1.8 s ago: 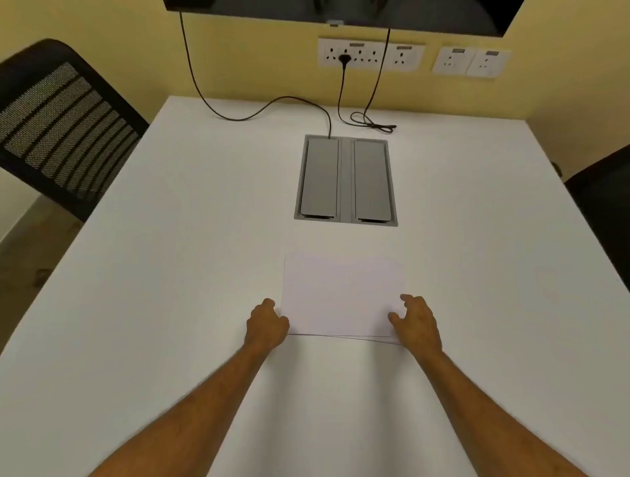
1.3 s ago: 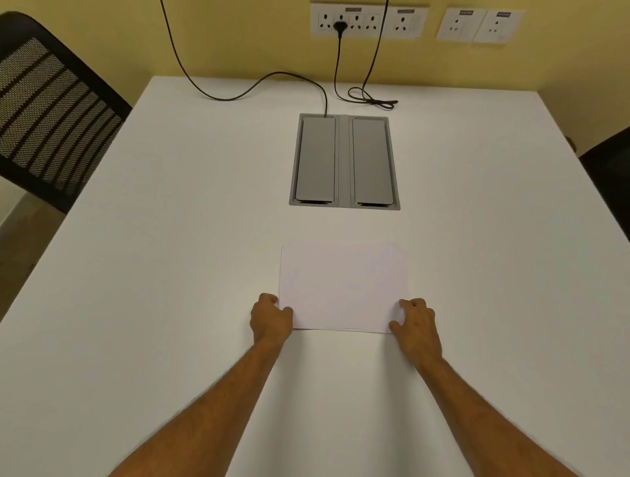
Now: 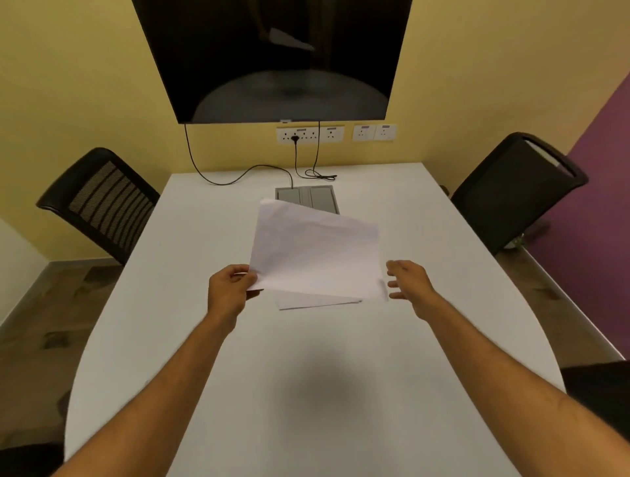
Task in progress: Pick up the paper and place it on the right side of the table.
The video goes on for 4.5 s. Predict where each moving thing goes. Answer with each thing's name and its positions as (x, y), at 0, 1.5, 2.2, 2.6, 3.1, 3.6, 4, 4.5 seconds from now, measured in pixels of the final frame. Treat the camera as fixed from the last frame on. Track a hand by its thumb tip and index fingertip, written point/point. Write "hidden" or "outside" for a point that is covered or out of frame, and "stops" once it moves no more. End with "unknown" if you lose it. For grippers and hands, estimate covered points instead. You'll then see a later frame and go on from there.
white paper sheet: (317, 252) outside outside outside (595, 186) (501, 165) (453, 187) (419, 211)
left hand: (253, 278)/(252, 272) outside outside outside (553, 208)/(538, 192) (480, 186)/(472, 183) (429, 205)/(423, 203) (396, 226)/(391, 226)
right hand: (390, 264)/(392, 265) outside outside outside outside/(628, 167) (523, 153)/(526, 155) (471, 177)/(479, 172) (439, 201)/(441, 199)

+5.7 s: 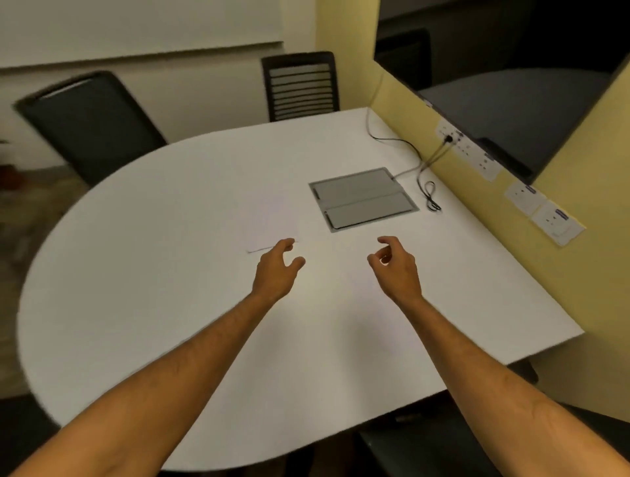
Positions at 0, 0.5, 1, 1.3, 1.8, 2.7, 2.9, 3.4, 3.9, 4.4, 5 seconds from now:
left hand: (302, 259)/(292, 241) (109, 347)/(78, 316) outside outside outside outside outside/(8, 173) (88, 165)/(109, 154) (155, 163)/(169, 159) (209, 184)/(217, 182) (240, 202)/(242, 195)
right hand: (372, 256)/(378, 242) (156, 311)/(162, 279) outside outside outside outside (15, 206)/(42, 195) (99, 200)/(121, 196) (145, 206)/(158, 208) (209, 231)/(218, 237) (249, 241)/(260, 249)

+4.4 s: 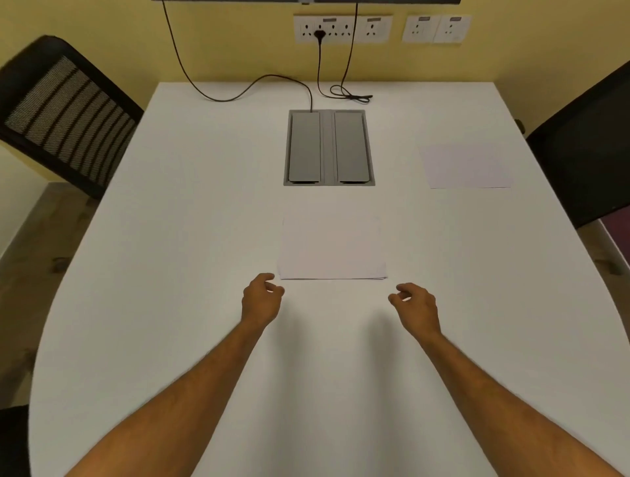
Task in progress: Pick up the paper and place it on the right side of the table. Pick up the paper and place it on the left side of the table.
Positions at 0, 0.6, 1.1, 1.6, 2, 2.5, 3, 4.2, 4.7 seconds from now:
white paper sheet: (333, 247) (333, 247) (329, 248) (378, 266) (469, 335) (524, 386) (498, 385) (446, 383) (446, 383)
left hand: (280, 289)/(272, 278) (296, 268)/(277, 264) (280, 259)/(280, 252) (304, 281)/(309, 269) (381, 320)/(384, 306) (430, 359)/(435, 350) (411, 360)/(414, 352) (314, 269)/(302, 254) (284, 265)/(270, 259)
right hand: (393, 296)/(397, 289) (372, 267)/(384, 259) (380, 271)/(393, 257) (458, 307)/(458, 294) (558, 393)/(560, 376) (598, 435)/(599, 421) (552, 424)/(571, 410) (429, 276)/(425, 266) (378, 266)/(387, 261)

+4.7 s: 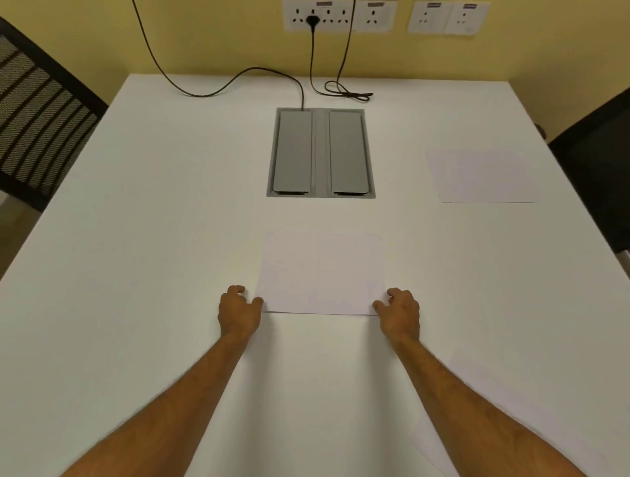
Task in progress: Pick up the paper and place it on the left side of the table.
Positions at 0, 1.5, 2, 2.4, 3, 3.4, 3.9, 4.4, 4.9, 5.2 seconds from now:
white paper sheet: (322, 273) (285, 302) (142, 433) (105, 463) (153, 425) stops
left hand: (261, 299)/(244, 291) (176, 377)/(176, 356) outside outside outside outside (114, 455)/(101, 441) (239, 325)/(227, 315) (273, 304)/(252, 288) (274, 306)/(256, 288)
right hand: (378, 302)/(390, 294) (378, 345)/(383, 341) (258, 437)/(248, 437) (191, 430)/(190, 429) (222, 391)/(224, 388) (225, 394)/(233, 377) (298, 355)/(305, 348) (394, 302)/(403, 294) (375, 249)/(388, 233) (372, 250)/(379, 240)

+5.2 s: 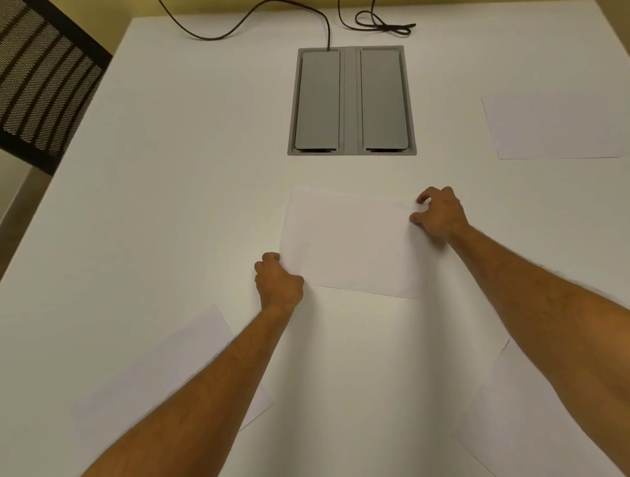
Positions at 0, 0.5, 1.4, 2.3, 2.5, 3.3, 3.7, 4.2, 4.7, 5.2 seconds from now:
white paper sheet: (352, 243) (351, 255) hidden hidden hidden outside outside outside (17, 17) (142, 72)
left hand: (298, 279)/(278, 260) (272, 286)/(267, 280) outside unknown
right hand: (412, 218)/(421, 205) (429, 218)/(428, 215) unknown

